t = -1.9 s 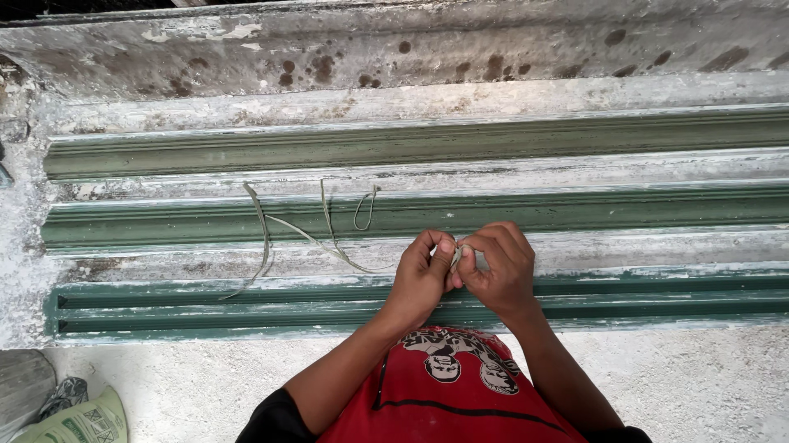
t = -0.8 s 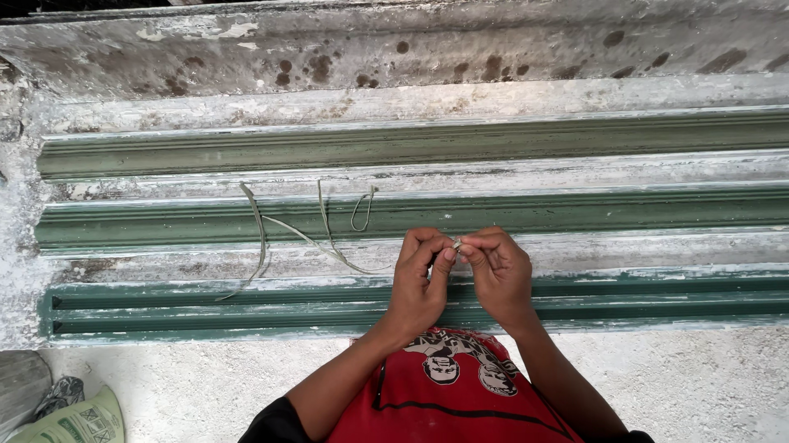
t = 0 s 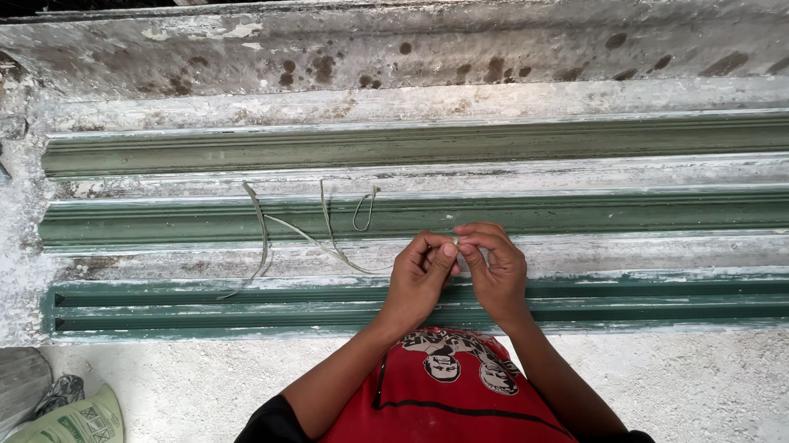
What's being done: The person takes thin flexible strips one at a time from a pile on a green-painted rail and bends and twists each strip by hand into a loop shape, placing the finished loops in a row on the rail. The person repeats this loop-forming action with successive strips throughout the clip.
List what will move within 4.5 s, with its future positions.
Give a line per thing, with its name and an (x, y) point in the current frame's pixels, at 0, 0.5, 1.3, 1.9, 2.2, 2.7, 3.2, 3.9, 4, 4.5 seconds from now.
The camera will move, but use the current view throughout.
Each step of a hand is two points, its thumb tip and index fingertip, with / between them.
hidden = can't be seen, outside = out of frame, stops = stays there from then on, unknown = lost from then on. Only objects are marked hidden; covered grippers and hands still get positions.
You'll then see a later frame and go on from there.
thin pale green strip: (456, 244) (453, 254) (467, 258) (458, 263) (446, 244) (455, 255) (463, 261) (428, 246) (434, 243) (452, 248)
left hand: (452, 249)/(455, 250) (463, 256)/(459, 250) (452, 256)/(462, 256) (454, 278)/(445, 286) (427, 238)/(438, 232) (449, 269)/(460, 262) (440, 277)/(457, 296) (413, 227)/(414, 220) (405, 232)/(420, 236) (437, 252)/(446, 245)
right hand: (461, 248)/(461, 238) (468, 246)/(466, 244) (460, 257)/(451, 244) (481, 259)/(474, 263) (490, 247)/(484, 244) (490, 259)/(488, 262) (481, 240)/(480, 244) (456, 265)/(460, 268) (471, 245)/(475, 249) (478, 253)/(481, 255)

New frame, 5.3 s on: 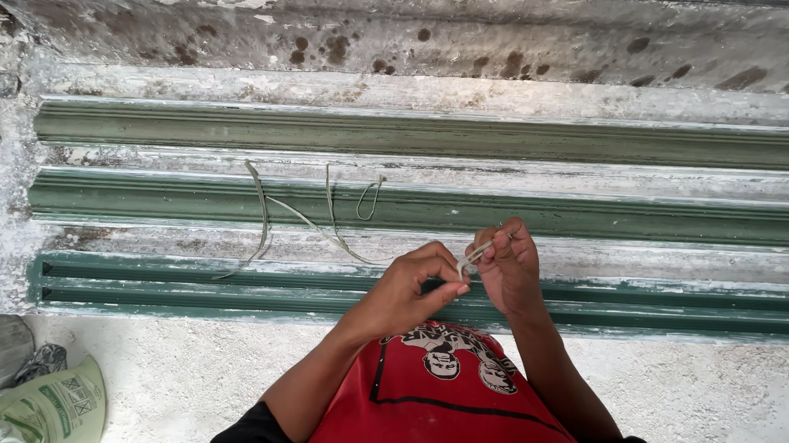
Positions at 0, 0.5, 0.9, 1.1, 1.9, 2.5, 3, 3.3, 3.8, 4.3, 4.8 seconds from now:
thin pale green strip: (472, 256) (448, 244) (470, 249) (435, 251) (458, 247) (424, 248) (366, 197) stops
thin pale green strip: (333, 219) (333, 219) (333, 219) (333, 219) (333, 219) (333, 219) (333, 219) (326, 213) (340, 261) (348, 298) (337, 259)
left hand: (463, 291)/(461, 289) (414, 232)/(428, 236) (454, 271)/(467, 275) (422, 223)/(431, 214) (448, 257)/(442, 258) (407, 249)/(402, 250) (352, 210)/(353, 210) (326, 189)/(315, 184) (337, 239)/(345, 234) (342, 264)/(352, 267) (342, 265)/(348, 271)
right hand: (503, 239)/(501, 239) (492, 246)/(491, 251) (498, 240)/(493, 242) (454, 280)/(458, 280) (488, 233)/(487, 232) (456, 237)/(455, 237) (468, 231)/(458, 224) (447, 243)/(436, 239) (394, 266)/(365, 283) (385, 242)/(375, 258) (353, 245)/(335, 240)

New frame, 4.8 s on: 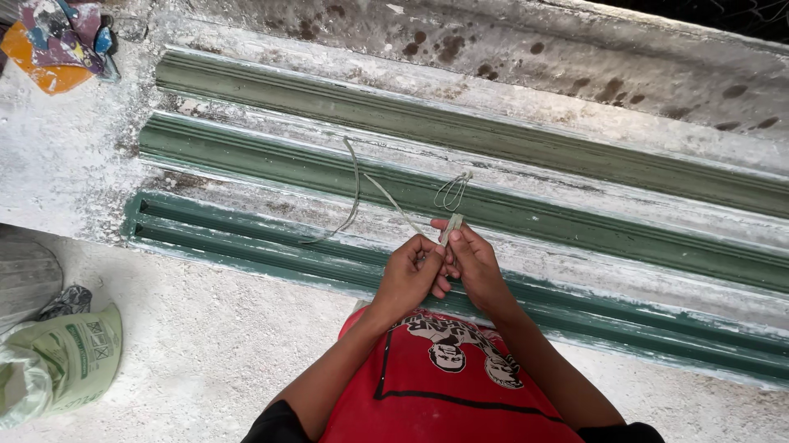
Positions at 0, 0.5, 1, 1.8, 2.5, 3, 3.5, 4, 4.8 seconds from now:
thin pale green strip: (446, 242) (454, 239) (459, 265) (477, 221) (461, 216) (437, 232) (453, 253) (444, 248) (457, 243)
left hand: (440, 250)/(442, 257) (451, 251)/(456, 253) (437, 246)/(439, 233) (439, 228)/(442, 229) (447, 256)/(446, 247) (454, 279)/(455, 276) (451, 271)/(454, 268) (442, 231)/(448, 237) (450, 248)/(456, 240)
right hand: (455, 233)/(432, 226) (461, 229)/(438, 232) (454, 237)/(441, 249) (453, 240)/(437, 226) (452, 229)/(444, 224) (454, 263)/(442, 259) (454, 265)/(450, 267) (452, 243)/(452, 236) (463, 247)/(466, 243)

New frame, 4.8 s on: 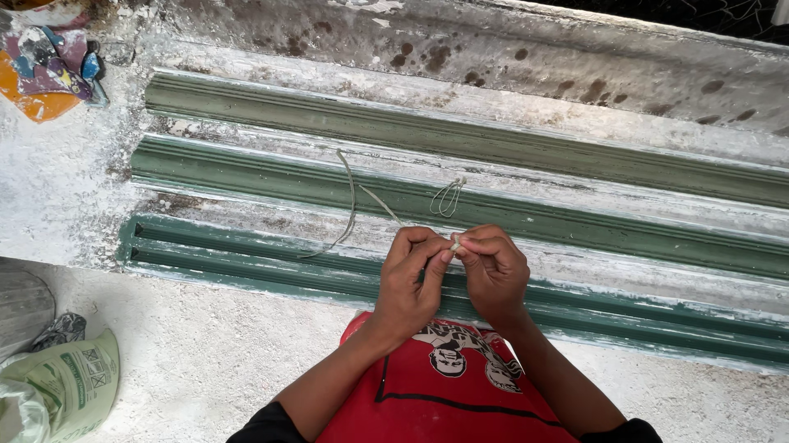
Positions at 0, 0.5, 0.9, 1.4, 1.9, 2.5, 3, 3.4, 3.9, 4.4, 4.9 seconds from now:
thin pale green strip: (455, 247) (445, 250) (452, 243) (449, 256) (462, 241) (466, 267) (439, 242) (471, 251) (476, 248) (480, 258) (469, 263)
left hand: (448, 253)/(454, 244) (439, 248)/(450, 251) (448, 250)/(451, 251) (459, 258)/(456, 247) (453, 247)/(458, 239) (449, 258)/(445, 282) (416, 232)/(431, 230) (462, 278)/(481, 273) (442, 247)/(460, 258) (465, 259)/(454, 260) (448, 274)/(458, 291)
right hand: (460, 251)/(463, 246) (454, 251)/(451, 243) (453, 249)/(455, 242) (468, 249)/(467, 244) (476, 238)/(479, 218) (487, 261)/(487, 274) (480, 241)/(466, 240) (494, 234)/(484, 238) (508, 232)/(507, 238) (497, 252)/(497, 258) (494, 245)/(494, 248)

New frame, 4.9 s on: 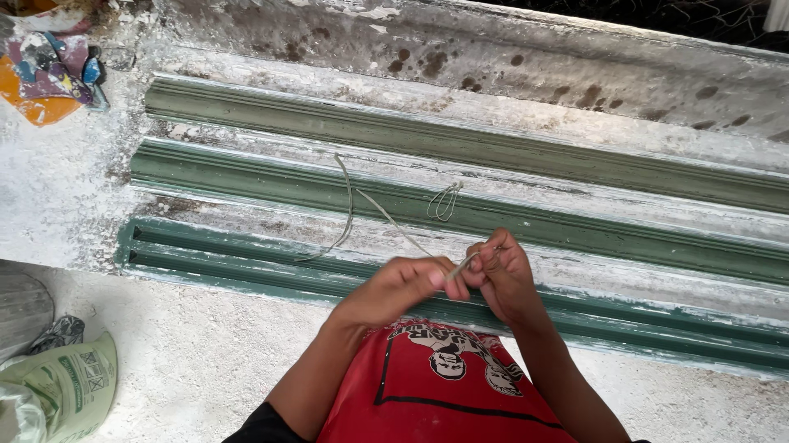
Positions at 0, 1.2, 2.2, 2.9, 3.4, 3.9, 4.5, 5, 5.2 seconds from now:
thin pale green strip: (462, 266) (457, 260) (424, 195) stops
thin pale green strip: (393, 223) (393, 223) (397, 224) (421, 248) (454, 259) (464, 250) (456, 262) (451, 273) (458, 272)
left hand: (441, 277)/(451, 294) (443, 254)/(444, 260) (407, 224)/(412, 209) (415, 252)/(423, 232) (444, 254)/(446, 242) (452, 259)/(452, 248) (456, 253)/(449, 247) (440, 279)/(449, 276) (428, 258)/(438, 252)
right hand: (489, 248)/(488, 252) (491, 240)/(483, 240) (477, 248)/(465, 240) (452, 262)/(435, 263) (477, 236)/(457, 237) (487, 234)/(466, 238) (469, 238)/(447, 245) (450, 280)/(446, 292) (472, 257)/(457, 248)

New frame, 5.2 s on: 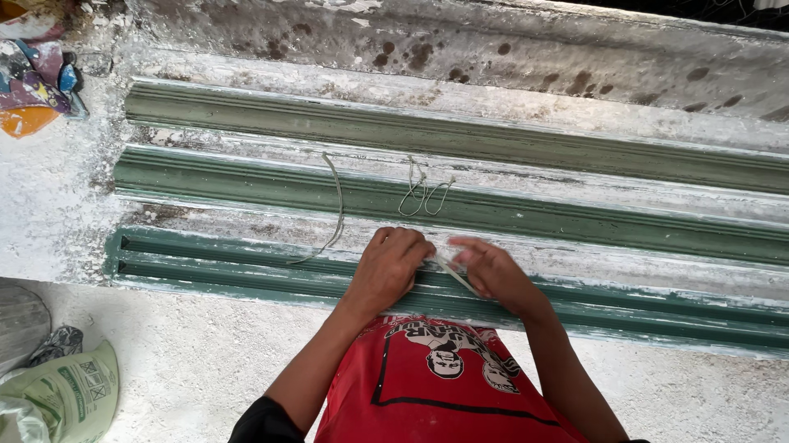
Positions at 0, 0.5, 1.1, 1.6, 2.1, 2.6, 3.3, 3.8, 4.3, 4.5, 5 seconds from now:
thin pale green strip: (448, 269) (466, 227) (462, 221) (460, 238) (457, 255) (455, 255) (464, 240) (478, 245) (514, 258) (525, 268) (549, 259)
left hand: (419, 255)/(429, 248) (438, 245)/(438, 243) (446, 263)/(446, 253) (462, 304)/(469, 299) (451, 259)/(457, 257) (449, 241)/(453, 246) (459, 247)/(462, 239) (472, 247)/(476, 250) (512, 261)/(505, 260) (518, 273)/(517, 264) (524, 260)/(523, 253)
right hand: (464, 251)/(449, 242) (442, 238)/(423, 232) (453, 235)/(441, 231) (456, 294)/(447, 294) (458, 255)/(460, 257) (456, 249)/(462, 238) (469, 245)/(469, 238) (478, 256)/(478, 240) (514, 266)/(515, 260) (526, 267)/(527, 259) (546, 263)/(550, 243)

